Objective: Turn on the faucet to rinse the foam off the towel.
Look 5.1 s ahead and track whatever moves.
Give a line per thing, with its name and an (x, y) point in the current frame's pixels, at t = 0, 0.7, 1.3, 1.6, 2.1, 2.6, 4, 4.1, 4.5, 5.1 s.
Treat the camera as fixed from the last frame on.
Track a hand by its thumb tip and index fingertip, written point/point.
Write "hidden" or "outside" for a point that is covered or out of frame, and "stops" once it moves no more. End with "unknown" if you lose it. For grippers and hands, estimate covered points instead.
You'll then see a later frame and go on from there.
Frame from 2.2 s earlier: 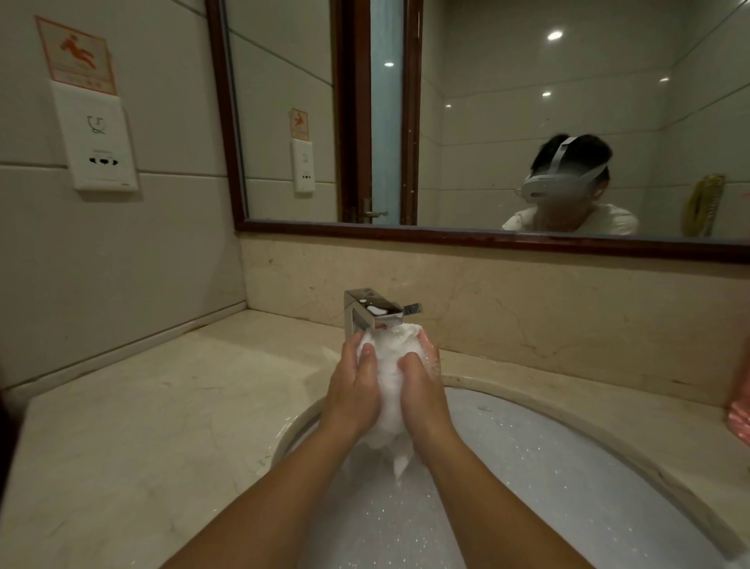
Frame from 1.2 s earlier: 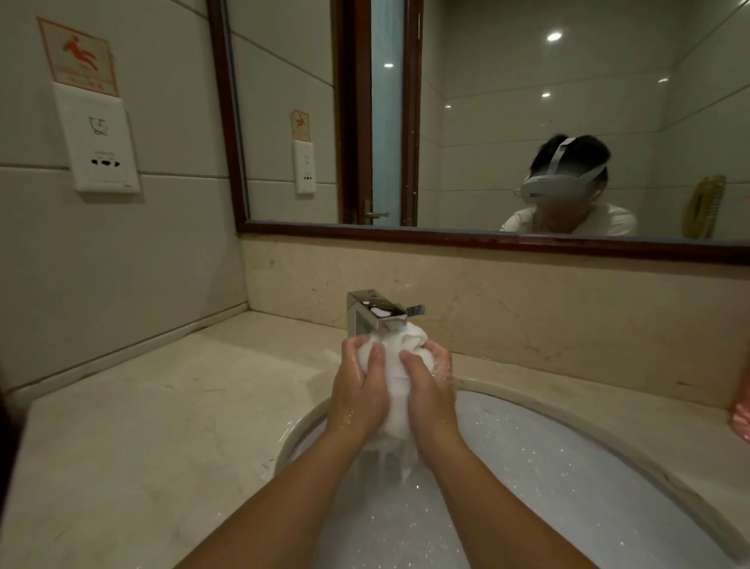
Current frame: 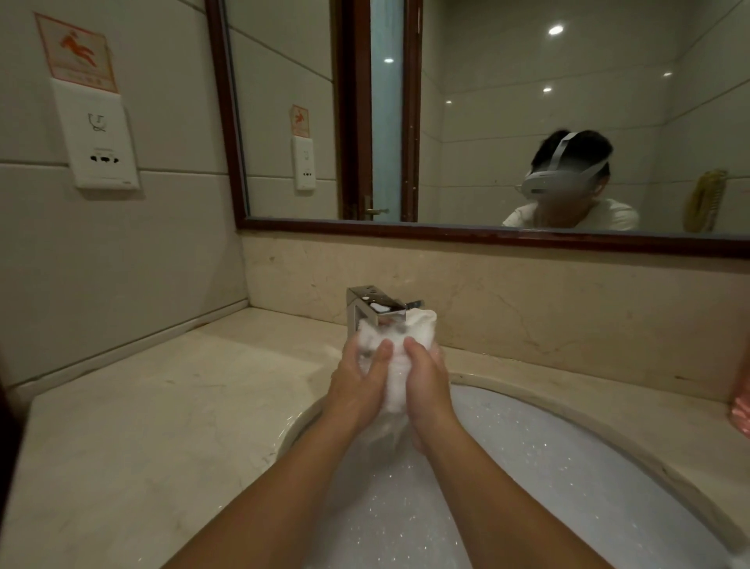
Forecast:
white towel: (396, 366) (396, 386) (393, 376) (394, 378) (395, 375) (394, 378) (394, 375) (392, 376) stops
left hand: (393, 334)/(377, 330) (390, 344)/(374, 326) (383, 342)/(372, 331) (386, 343)/(374, 333) (384, 346)/(378, 334) (383, 345)/(376, 333) (382, 344)/(374, 331) (378, 343)/(371, 333) (355, 337)/(362, 329) (371, 330)/(370, 336)
right hand: (402, 341)/(407, 341) (395, 339)/(418, 331) (397, 355)/(409, 328) (395, 350)/(411, 324) (397, 351)/(408, 327) (395, 352)/(405, 330) (397, 351)/(412, 343) (396, 348)/(411, 344) (390, 346)/(419, 333) (396, 341)/(412, 324)

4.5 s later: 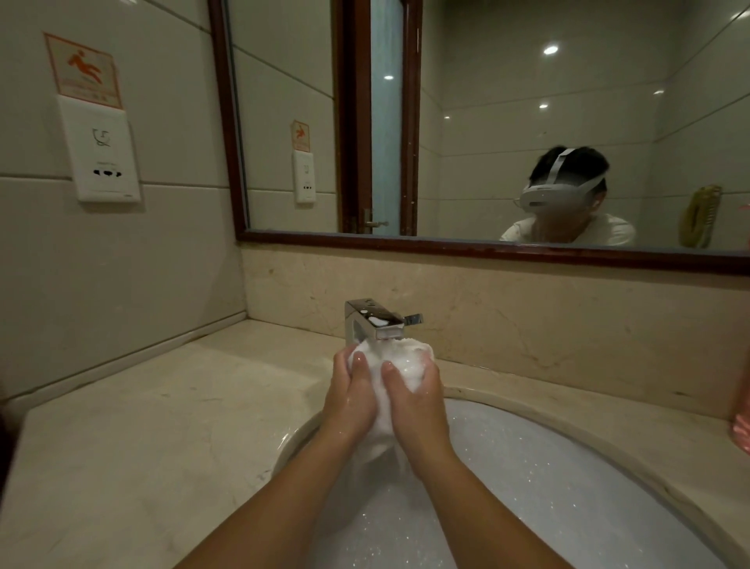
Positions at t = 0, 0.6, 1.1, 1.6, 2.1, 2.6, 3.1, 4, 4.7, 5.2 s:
white towel: (384, 391) (384, 392) (392, 393) (387, 387) (389, 401) (389, 395) (403, 404) (389, 416) (371, 394) (381, 394)
left hand: (353, 350)/(360, 342) (368, 343)/(367, 349) (380, 352)/(362, 338) (376, 347)/(364, 336) (382, 347)/(362, 341) (369, 344)/(362, 343) (392, 347)/(381, 341) (373, 346)/(381, 362) (324, 338)/(335, 344) (348, 345)/(366, 348)
right hand: (388, 360)/(417, 347) (394, 355)/(410, 338) (410, 356)/(401, 357) (395, 347)/(402, 345) (379, 351)/(416, 363) (388, 360)/(406, 356) (407, 359)/(408, 355) (415, 349)/(410, 368) (393, 358)/(387, 351) (402, 354)/(404, 349)

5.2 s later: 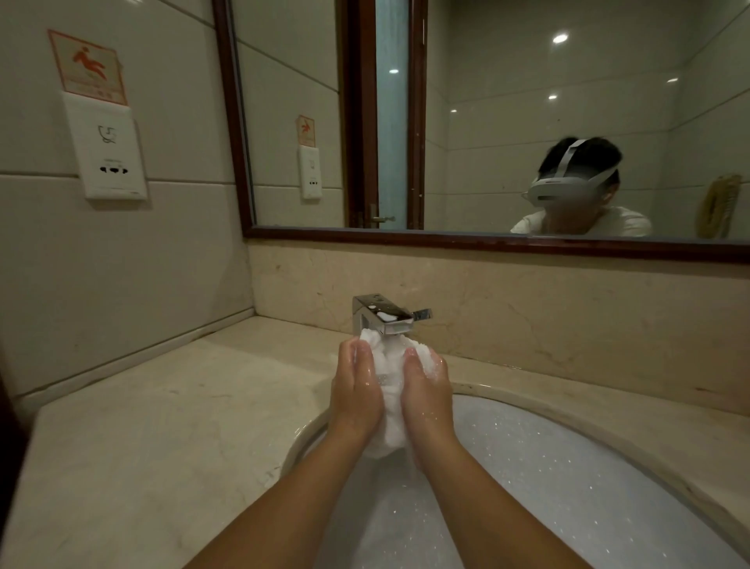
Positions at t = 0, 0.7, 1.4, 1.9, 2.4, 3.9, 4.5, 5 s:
left hand: (356, 341)/(375, 344) (355, 338)/(371, 343) (354, 338)/(370, 344) (355, 339)/(369, 344) (380, 333)/(370, 341) (374, 335)/(376, 339) (391, 336)/(378, 338) (401, 347)/(372, 338)
right hand: (411, 350)/(413, 345) (413, 352)/(414, 344) (412, 352)/(412, 345) (411, 351)/(409, 342) (401, 346)/(414, 329) (422, 347)/(419, 354) (406, 347)/(402, 346) (433, 346)/(420, 339)

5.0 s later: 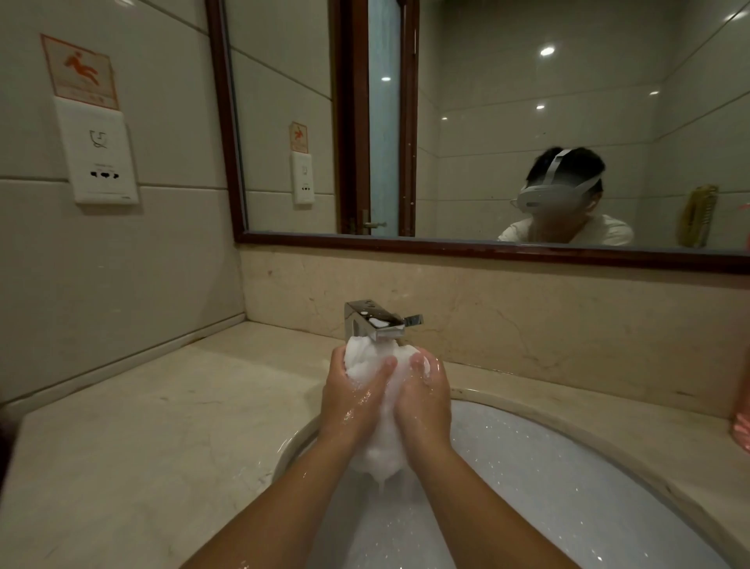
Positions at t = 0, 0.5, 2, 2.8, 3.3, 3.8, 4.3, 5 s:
left hand: (392, 353)/(363, 344) (370, 347)/(357, 347) (390, 352)/(385, 351) (383, 347)/(370, 341) (380, 343)/(364, 346) (376, 345)/(365, 347) (352, 340)/(355, 348) (344, 337)/(371, 354)
right hand: (424, 351)/(411, 345) (413, 355)/(405, 348) (431, 352)/(433, 351) (417, 351)/(412, 347) (410, 354)/(407, 345) (408, 356)/(405, 348) (400, 350)/(389, 358) (379, 348)/(392, 349)

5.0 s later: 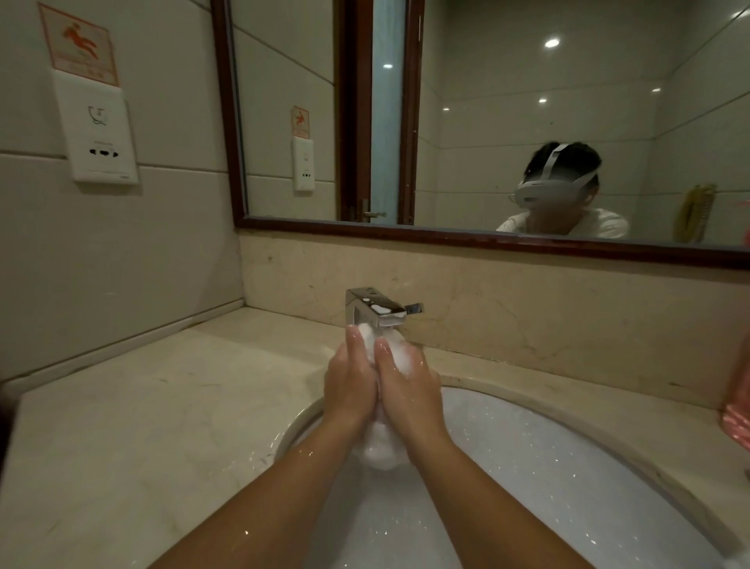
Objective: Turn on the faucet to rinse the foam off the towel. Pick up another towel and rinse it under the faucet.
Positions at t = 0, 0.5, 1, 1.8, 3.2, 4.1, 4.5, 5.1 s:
white towel: (381, 399) (399, 397) (394, 404) (398, 403) (386, 388) (249, 354) stops
left hand: (346, 323)/(371, 340) (373, 326)/(385, 347) (370, 326)/(389, 344) (386, 335)/(398, 346) (375, 329)/(374, 356) (304, 249)/(309, 266) (577, 272)/(569, 290) outside
right hand: (381, 334)/(392, 336) (432, 354)/(413, 356) (408, 342)/(402, 351) (423, 340)/(412, 347) (403, 332)/(389, 346) (319, 269)/(321, 272) (649, 308)/(637, 313) outside

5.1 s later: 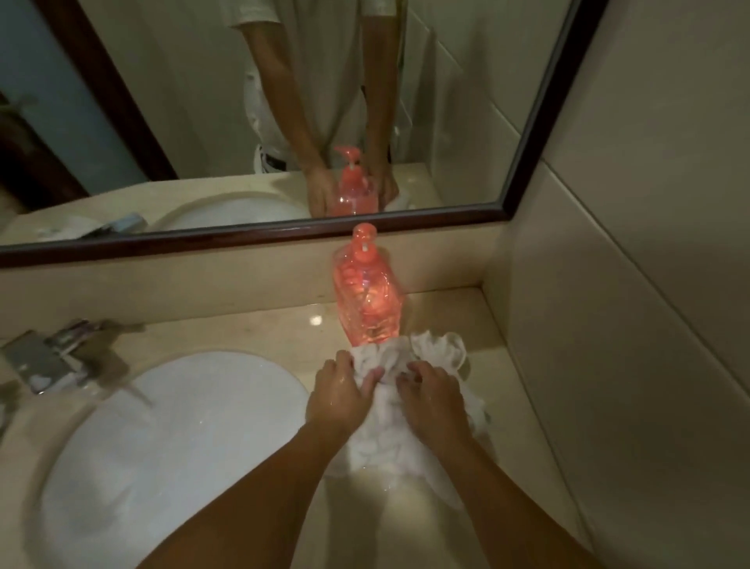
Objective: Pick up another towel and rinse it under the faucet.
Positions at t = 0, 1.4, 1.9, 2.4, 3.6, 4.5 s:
white towel: (393, 417) outside (49, 458) (82, 458) (101, 479) (97, 484)
left hand: (379, 364)/(353, 367) outside (57, 402)/(67, 399) (81, 387)/(98, 395) (60, 408)/(100, 397) (69, 394)/(73, 387)
right hand: (401, 376)/(406, 371) outside (93, 384)/(120, 378) (107, 399)/(120, 387) (80, 394)/(103, 370) (67, 401)/(97, 373)

